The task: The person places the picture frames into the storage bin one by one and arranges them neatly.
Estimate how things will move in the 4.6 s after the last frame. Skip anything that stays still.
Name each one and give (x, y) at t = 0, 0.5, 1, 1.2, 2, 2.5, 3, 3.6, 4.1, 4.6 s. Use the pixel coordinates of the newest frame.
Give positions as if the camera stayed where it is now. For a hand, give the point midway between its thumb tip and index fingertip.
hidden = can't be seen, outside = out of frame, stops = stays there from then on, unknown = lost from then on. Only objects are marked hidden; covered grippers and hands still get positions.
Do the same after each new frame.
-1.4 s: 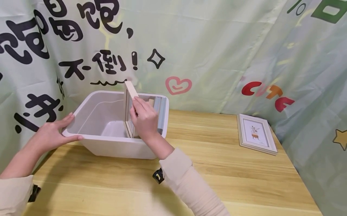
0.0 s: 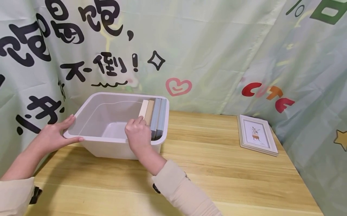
right hand: (140, 123) (138, 130) (145, 136) (149, 136) (177, 137) (194, 139) (205, 139) (225, 140) (238, 145) (251, 149)

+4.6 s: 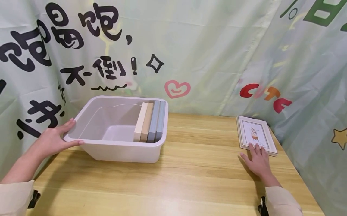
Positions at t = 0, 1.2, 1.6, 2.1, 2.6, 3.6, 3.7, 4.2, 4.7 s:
white picture frame: (256, 135) (255, 134) (253, 135) (248, 135) (243, 134) (235, 135) (234, 135) (231, 136) (228, 136)
right hand: (250, 150) (265, 153) (261, 155) (253, 154) (243, 154) (228, 154) (226, 154) (220, 153) unknown

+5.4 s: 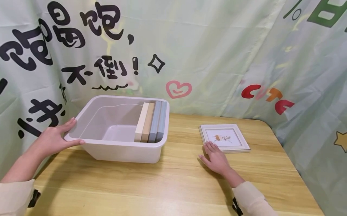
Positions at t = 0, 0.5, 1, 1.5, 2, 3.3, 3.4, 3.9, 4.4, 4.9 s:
white picture frame: (224, 137) (222, 137) (221, 137) (221, 137) (220, 138) (220, 138) (220, 138) (220, 137) (220, 134) (219, 130)
right hand: (206, 151) (200, 149) (204, 143) (235, 134) (245, 142) (244, 149) (245, 149) (243, 146) (247, 139) (246, 130)

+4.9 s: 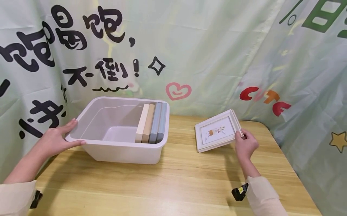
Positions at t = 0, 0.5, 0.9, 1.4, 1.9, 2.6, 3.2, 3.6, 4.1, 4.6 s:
white picture frame: (218, 131) (214, 131) (206, 131) (200, 131) (194, 130) (190, 107) (184, 88) (175, 80) (151, 78) (130, 85)
right hand: (244, 131) (236, 126) (221, 124) (209, 121) (203, 118) (202, 93) (197, 68) (187, 56) (160, 59) (140, 76)

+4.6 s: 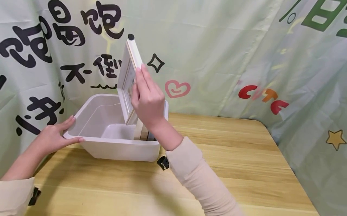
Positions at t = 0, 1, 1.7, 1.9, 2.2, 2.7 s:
white picture frame: (129, 82) (123, 112) (129, 112) (130, 111) (133, 111) (134, 110)
right hand: (139, 73) (129, 113) (129, 119) (130, 119) stops

